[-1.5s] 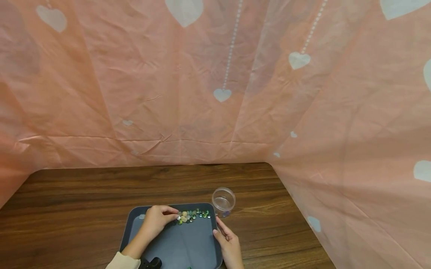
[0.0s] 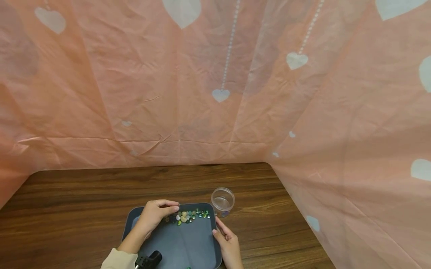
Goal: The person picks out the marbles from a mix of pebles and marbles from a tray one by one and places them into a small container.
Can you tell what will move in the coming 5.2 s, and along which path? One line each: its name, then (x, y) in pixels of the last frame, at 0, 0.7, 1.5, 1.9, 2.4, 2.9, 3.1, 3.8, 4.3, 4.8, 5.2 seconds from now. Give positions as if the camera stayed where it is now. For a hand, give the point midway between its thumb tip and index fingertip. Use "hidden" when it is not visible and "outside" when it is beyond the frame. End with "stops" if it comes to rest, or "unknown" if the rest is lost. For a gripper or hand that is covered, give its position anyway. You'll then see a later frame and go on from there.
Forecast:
blue glass marble: (179, 205) (206, 192) (224, 196) (225, 200) stops
left hand: (183, 206) (209, 193) (228, 198) (229, 201) (228, 201) (222, 195) (213, 194) (183, 199) (175, 209) (173, 220) (173, 224)

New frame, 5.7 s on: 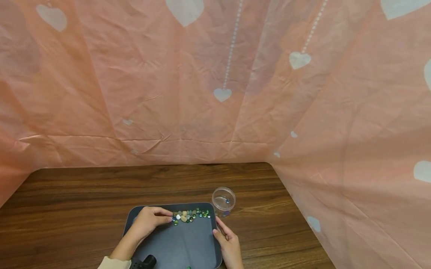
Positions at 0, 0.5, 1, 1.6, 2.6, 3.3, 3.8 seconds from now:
dark blue glass marble: (172, 217) (182, 201) (201, 193) (220, 194) (221, 197) hidden hidden
left hand: (177, 218) (186, 200) (203, 192) (224, 193) (225, 198) (209, 199) unknown

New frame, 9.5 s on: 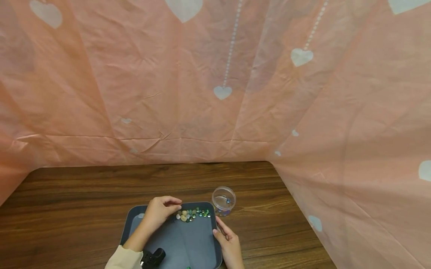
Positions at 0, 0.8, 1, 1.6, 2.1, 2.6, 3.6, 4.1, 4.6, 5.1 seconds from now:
blue-green glass marble: hidden (174, 220) (175, 219) (177, 218) (185, 207) (204, 197) (222, 196) hidden hidden hidden
left hand: (185, 206) (179, 216) (180, 218) (181, 222) (189, 207) (207, 196) (225, 196) (221, 196) (203, 210) (187, 231)

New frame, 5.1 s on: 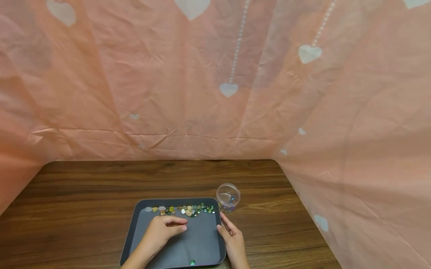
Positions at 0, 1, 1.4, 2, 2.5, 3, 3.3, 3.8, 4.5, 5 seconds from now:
green glass marble: (193, 263) (192, 263) (194, 263) (197, 248) (194, 215) (215, 197) (224, 192) (225, 193) (229, 194) (229, 194)
left hand: (192, 226) (198, 260) (198, 263) (201, 247) (199, 215) (218, 194) (227, 191) (229, 192) (218, 194) (213, 201)

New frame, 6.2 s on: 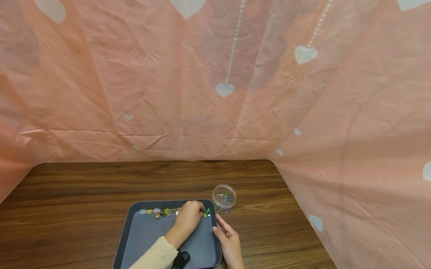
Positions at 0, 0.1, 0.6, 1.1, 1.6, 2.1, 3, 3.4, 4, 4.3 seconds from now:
teal glass marble: (203, 211) (204, 211) (207, 202) (214, 195) (221, 192) stops
left hand: (206, 211) (207, 211) (211, 202) (216, 193) (224, 191) (227, 194) (215, 196) (212, 204) (213, 214) (212, 214)

